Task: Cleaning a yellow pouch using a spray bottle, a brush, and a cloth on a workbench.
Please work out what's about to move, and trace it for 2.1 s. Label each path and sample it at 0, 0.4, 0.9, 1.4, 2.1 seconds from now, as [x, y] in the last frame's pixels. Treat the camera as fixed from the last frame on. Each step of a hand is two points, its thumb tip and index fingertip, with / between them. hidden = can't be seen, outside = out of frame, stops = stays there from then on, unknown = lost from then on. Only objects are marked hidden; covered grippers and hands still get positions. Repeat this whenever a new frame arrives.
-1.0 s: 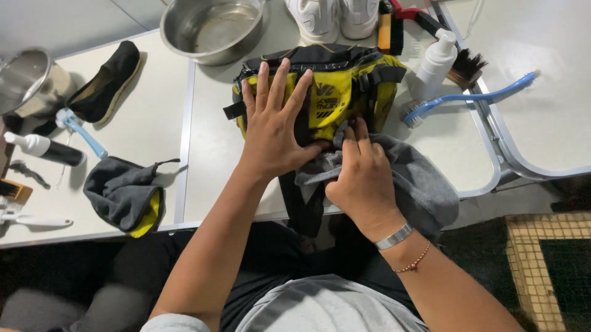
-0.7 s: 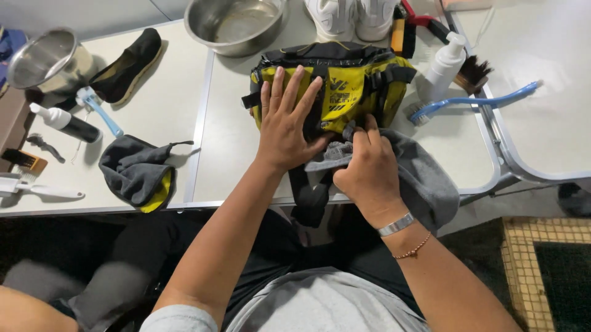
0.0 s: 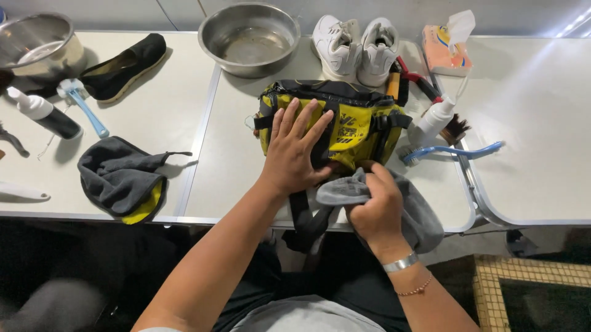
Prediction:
grey cleaning cloth: [392, 201] [392, 158] [401, 181] [364, 173] [328, 133]
left hand: [329, 168]/[331, 112] [333, 168]/[330, 111] [327, 169]/[329, 111] [335, 163]/[328, 112] [277, 149]/[271, 104]
right hand: [362, 194]/[361, 187] [365, 163]/[379, 132] [397, 182]/[395, 161] [326, 196]/[331, 157] [295, 139]/[288, 98]

